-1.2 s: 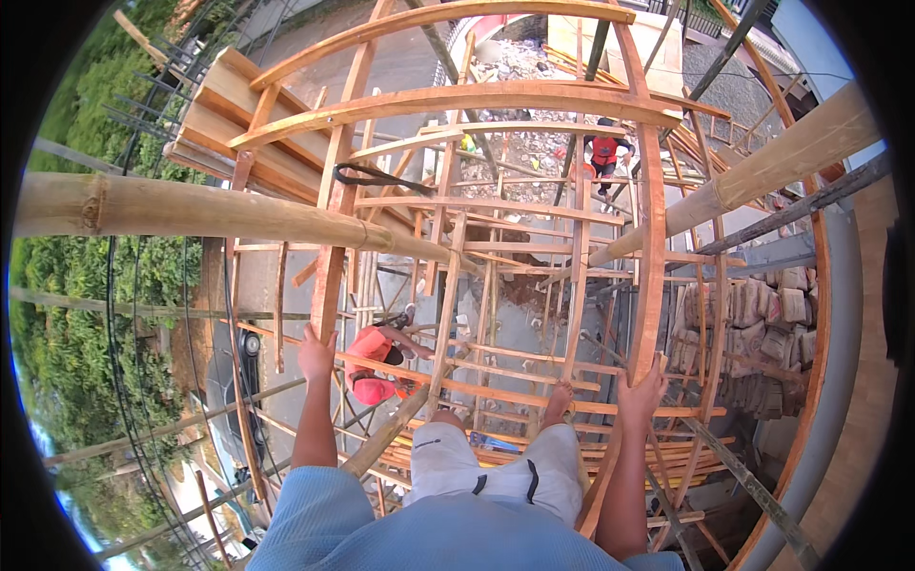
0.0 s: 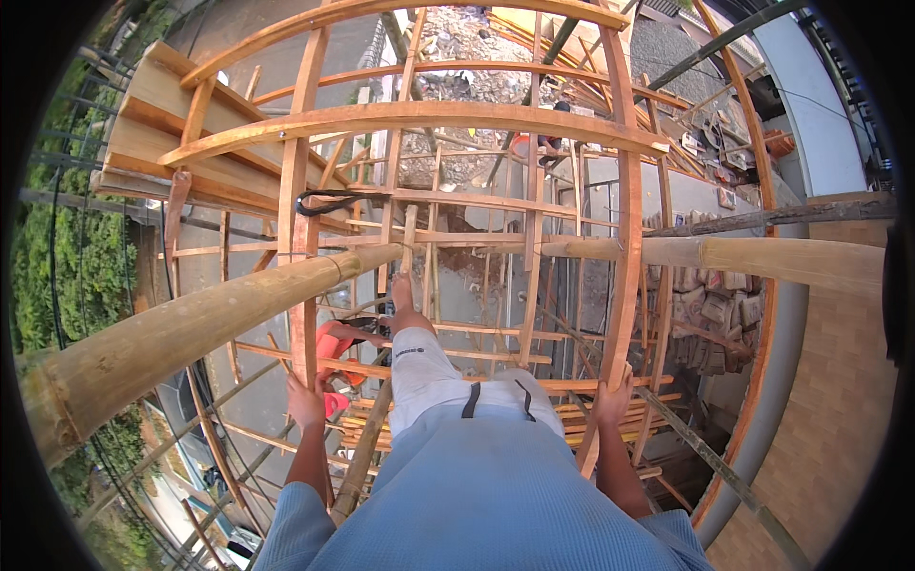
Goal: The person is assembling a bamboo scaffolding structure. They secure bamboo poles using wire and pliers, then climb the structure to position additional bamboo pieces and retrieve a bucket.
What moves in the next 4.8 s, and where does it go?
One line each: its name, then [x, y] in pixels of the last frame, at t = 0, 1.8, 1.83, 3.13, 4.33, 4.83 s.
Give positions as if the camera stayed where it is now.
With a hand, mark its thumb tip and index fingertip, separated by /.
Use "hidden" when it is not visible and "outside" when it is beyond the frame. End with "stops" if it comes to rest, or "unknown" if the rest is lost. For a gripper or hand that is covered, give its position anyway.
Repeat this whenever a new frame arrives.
left hand: [319, 375]/[293, 373] [401, 341]/[404, 336] [399, 338]/[401, 334] [396, 302]/[398, 304] [398, 256]/[397, 257] [398, 253]/[396, 254]
right hand: [604, 385]/[624, 375] [593, 327]/[588, 323] [593, 323]/[587, 319] [583, 301]/[576, 305] [572, 334]/[557, 324] [581, 346]/[568, 345]

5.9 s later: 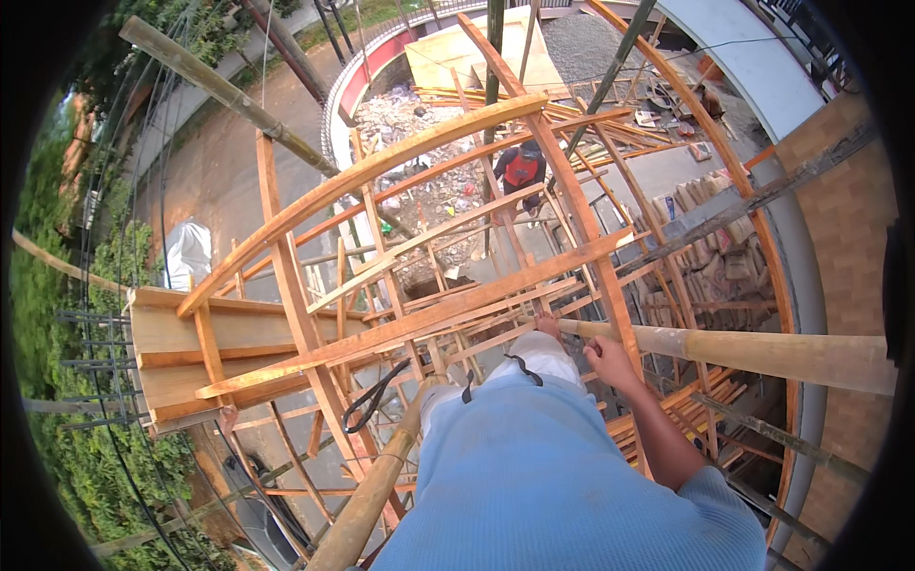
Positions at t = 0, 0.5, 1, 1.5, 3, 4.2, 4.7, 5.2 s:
left hand: [438, 423]/[438, 422] [449, 438]/[447, 438] [470, 472]/[468, 472] [463, 487]/[461, 491] [381, 367]/[379, 366] [322, 339]/[312, 332] [323, 338]/[320, 335] [308, 296]/[279, 292]
right hand: [588, 351]/[591, 352] [515, 409]/[512, 405] [534, 347]/[534, 344] [612, 396]/[614, 395] [553, 323]/[550, 318] [564, 185]/[577, 178] [564, 188]/[579, 180] [569, 178]/[582, 168]

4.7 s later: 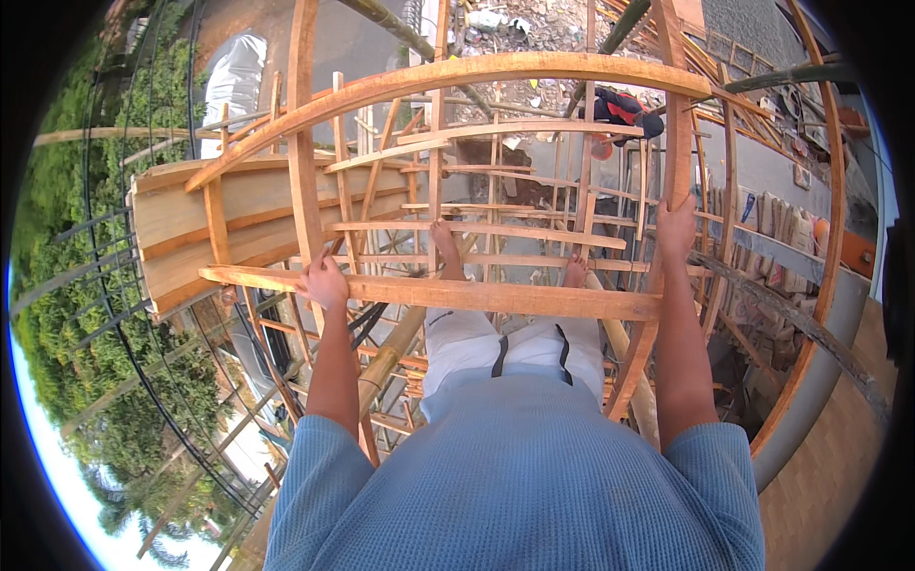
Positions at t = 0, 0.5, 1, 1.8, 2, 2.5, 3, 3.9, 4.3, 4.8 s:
orange plastic bucket: [602, 147] [602, 147] [602, 147] [602, 147] [602, 147] [602, 147] [602, 147] [602, 147] [602, 147] [680, 145]
left hand: [329, 258]/[328, 249] [319, 211]/[287, 200] [326, 198]/[300, 186] [309, 179]/[302, 185] [311, 178]/[304, 184] [311, 173]/[303, 186] [312, 182]/[296, 185] [562, 49]/[530, 62] [551, 48]/[521, 61] [550, 46]/[520, 63]
right hand: [664, 200]/[686, 198] [676, 193]/[697, 189] [687, 210]/[708, 203] [671, 206]/[689, 206] [673, 207]/[691, 206] [672, 204]/[690, 206] [674, 196]/[701, 183] [707, 188]/[702, 187] [682, 176]/[679, 184] [682, 161]/[687, 164]

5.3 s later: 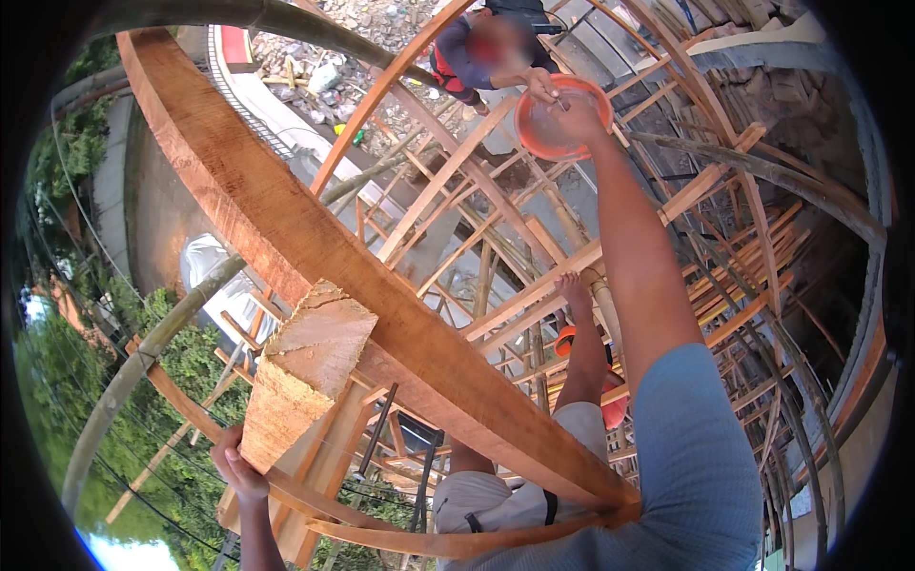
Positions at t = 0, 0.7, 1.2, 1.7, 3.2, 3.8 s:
orange plastic bucket: [563, 118] [708, 257] hidden outside outside outside
left hand: [226, 446]/[251, 431] [253, 415]/[266, 415] [258, 527]/[259, 504] [286, 558]/[272, 548] [284, 570]/[271, 567] [262, 560]/[250, 560]
right hand: [545, 110]/[558, 107] [800, 194]/[788, 233] unknown

